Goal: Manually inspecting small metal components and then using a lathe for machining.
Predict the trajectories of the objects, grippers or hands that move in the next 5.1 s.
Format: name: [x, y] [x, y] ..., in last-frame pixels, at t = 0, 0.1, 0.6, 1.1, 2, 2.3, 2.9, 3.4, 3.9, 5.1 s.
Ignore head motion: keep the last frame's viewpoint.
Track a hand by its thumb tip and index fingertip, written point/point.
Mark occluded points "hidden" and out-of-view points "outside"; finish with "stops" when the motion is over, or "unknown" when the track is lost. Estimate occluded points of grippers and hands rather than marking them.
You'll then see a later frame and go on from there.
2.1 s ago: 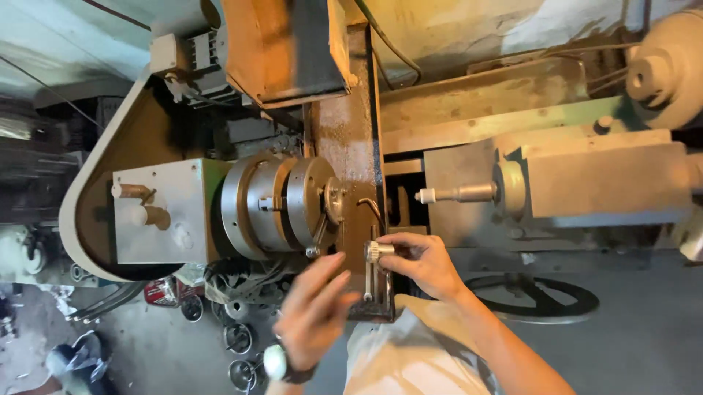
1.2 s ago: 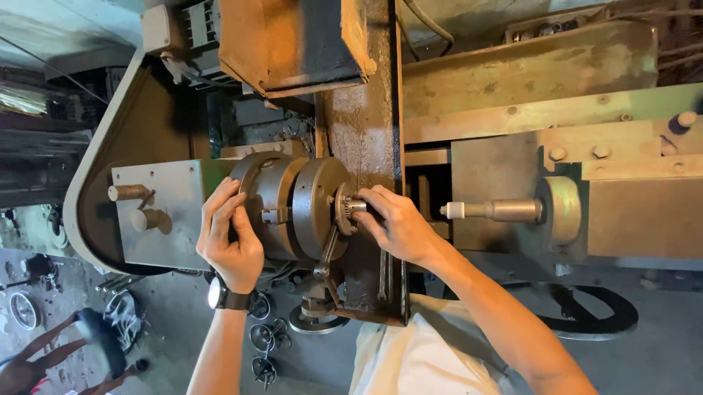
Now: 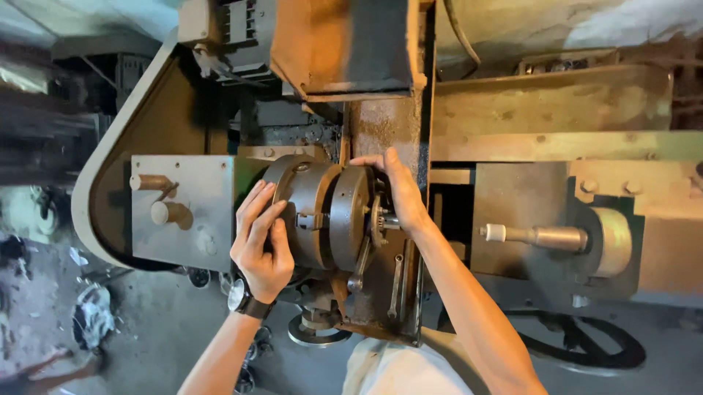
small steel pinion with cylindrical shank: [388, 221] [388, 221] [388, 221] [388, 221] [388, 221] hidden hidden hidden hidden [177, 267]
round steel lathe chuck: [319, 215] [320, 213] [314, 219] [324, 218] [311, 228] [341, 181] [339, 179] [340, 179] [339, 180] [308, 222]
long hooked metal wrench: [408, 269] [408, 269] [408, 269] [410, 285] [353, 322] [350, 298] [364, 276] [356, 280] [359, 276] [410, 266]
left hand: [273, 216]/[282, 201] [276, 216]/[282, 201] [266, 220]/[245, 198] [274, 227]/[245, 198] [313, 260]/[304, 250] [406, 212]/[404, 202] [398, 215]/[400, 206] [397, 214]/[400, 208] [400, 216]/[401, 210] [197, 251]/[175, 245]
right hand: [394, 150]/[355, 164] [393, 148]/[355, 162] [420, 187]/[411, 172] [386, 350]/[414, 328] [377, 386]/[361, 370] [350, 322]/[337, 302] [352, 299]/[349, 284] [349, 300]/[343, 289] [347, 297]/[341, 286] [415, 346]/[417, 326]

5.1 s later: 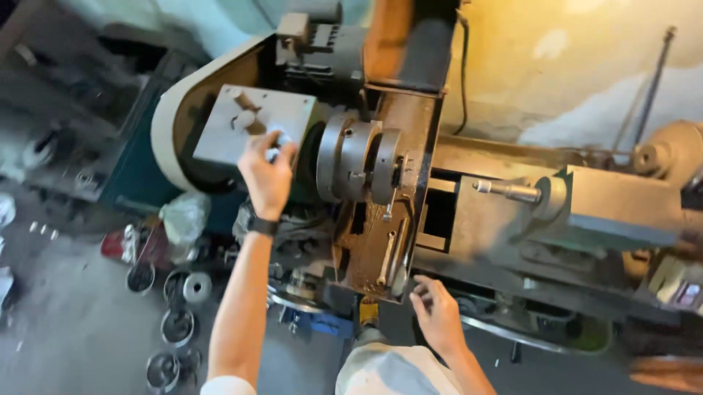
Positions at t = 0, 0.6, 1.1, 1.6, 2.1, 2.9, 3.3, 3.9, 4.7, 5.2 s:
curved grey-green chuck guard: [412, 44] [412, 44] [423, 63] [435, 84] [353, 164] [384, 179] stops
large handwheel with crank handle: [516, 331] [516, 331] [516, 331] [506, 351] [510, 353] [516, 354] [559, 366] [580, 382] stops
grinding spindle carriage with motor and switches: [623, 208] [623, 208] [623, 208] [573, 232] [571, 233] [509, 213] [532, 210] [550, 219] stops
left hand: [293, 145]/[282, 134] outside unknown
right hand: [411, 296]/[415, 279] [473, 317]/[471, 310] [533, 374]/[535, 373] [517, 348]/[528, 336] [472, 368]/[473, 380] [476, 342]/[479, 334] [565, 373]/[565, 367] [643, 298]/[693, 298] [677, 308]/[688, 295] [580, 383]/[574, 385]

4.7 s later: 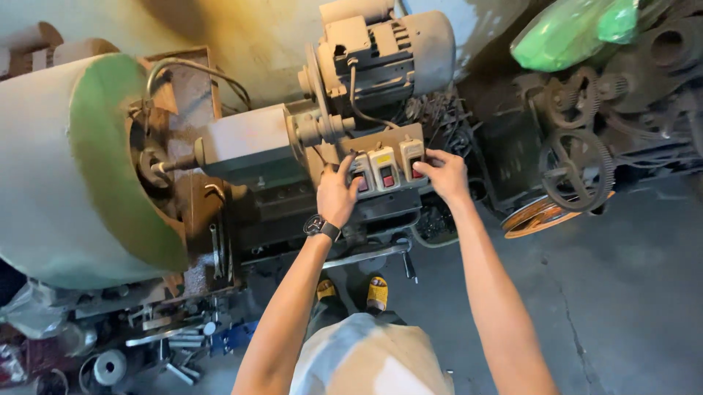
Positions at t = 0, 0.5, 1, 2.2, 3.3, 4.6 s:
large handwheel with crank handle: [365, 253] [365, 253] [353, 256] [341, 258] [356, 258] [354, 256]
left hand: [362, 182]/[351, 156] [285, 186]/[269, 158] [290, 187]/[273, 150] [292, 187]/[276, 149] stops
right hand: [417, 165]/[425, 153] [419, 256]/[420, 259] [403, 264]/[407, 263] [393, 276]/[398, 280] [350, 290]/[355, 286] [358, 289]/[361, 293]

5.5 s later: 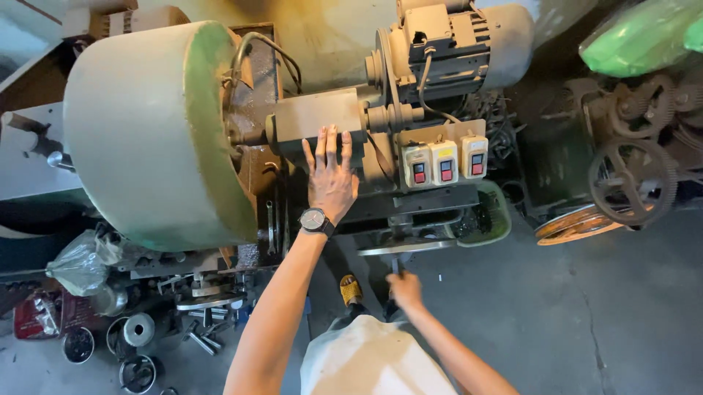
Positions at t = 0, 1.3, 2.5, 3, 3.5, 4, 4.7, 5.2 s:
grinding spindle carriage with motor and switches: [317, 121] [321, 122] [322, 121] [310, 122] [327, 124] stops
left hand: [352, 175]/[344, 131] [349, 175]/[342, 133] [355, 175]/[346, 132] [352, 178]/[340, 132] [311, 286]/[306, 272] [184, 300]/[165, 318] [184, 293]/[177, 312] [314, 267]/[309, 249]
right hand: [390, 273]/[397, 275] [393, 274]/[401, 276] [434, 272]/[437, 276] [357, 281]/[360, 289] [444, 268]/[447, 274] [306, 306]/[305, 294] [266, 320]/[267, 306] [443, 270]/[445, 268]

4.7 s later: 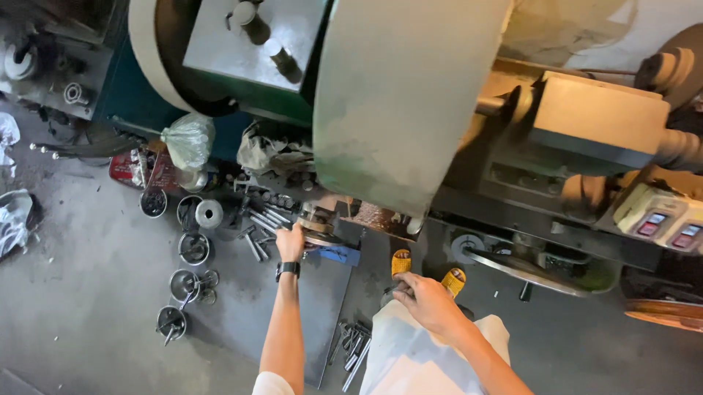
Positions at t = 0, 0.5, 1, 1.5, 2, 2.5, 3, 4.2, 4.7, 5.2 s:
large handwheel with crank handle: [525, 272] [525, 272] [521, 276] [537, 276] [553, 286] [539, 277] [547, 281] [543, 281] [554, 282] [538, 277]
grinding spindle carriage with motor and switches: [599, 123] [599, 123] [514, 119] [553, 119] [545, 114] [559, 115] [550, 116] [555, 119] [551, 112] [565, 115]
left hand: [295, 217]/[279, 229] [485, 276]/[488, 255] [584, 205]/[621, 161] [585, 196]/[621, 157] [588, 200]/[628, 157] [588, 203]/[630, 158] [586, 201]/[625, 157] [578, 203]/[622, 158] [581, 202]/[624, 153] [583, 207]/[623, 156]
right hand: [396, 296]/[396, 280] [571, 320]/[571, 317] [524, 280]/[520, 281] [534, 305]/[531, 311] [468, 278]/[465, 290] [560, 305]/[555, 309] [491, 290]/[490, 297] [530, 304]/[529, 311] [477, 287]/[476, 293] [563, 309]/[558, 314]

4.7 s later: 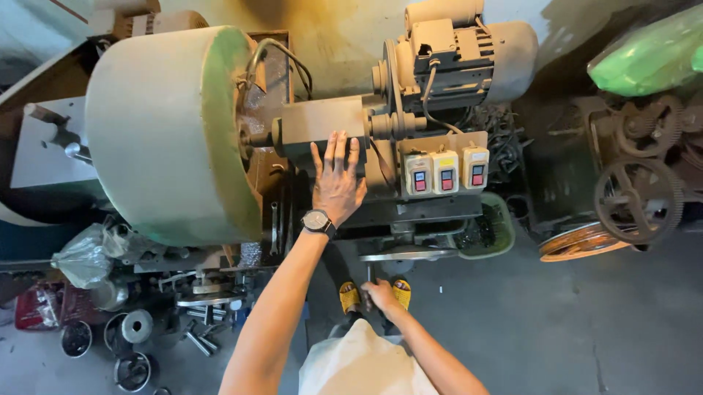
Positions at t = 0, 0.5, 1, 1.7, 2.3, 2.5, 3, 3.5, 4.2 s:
right hand: [365, 285]/[366, 291] [441, 274]/[441, 280] [363, 284]/[366, 291] [439, 277]/[440, 281] [373, 284]/[375, 289] [356, 283]/[358, 288] [436, 278]/[438, 283] [399, 285]/[401, 289] [423, 284]/[426, 289]

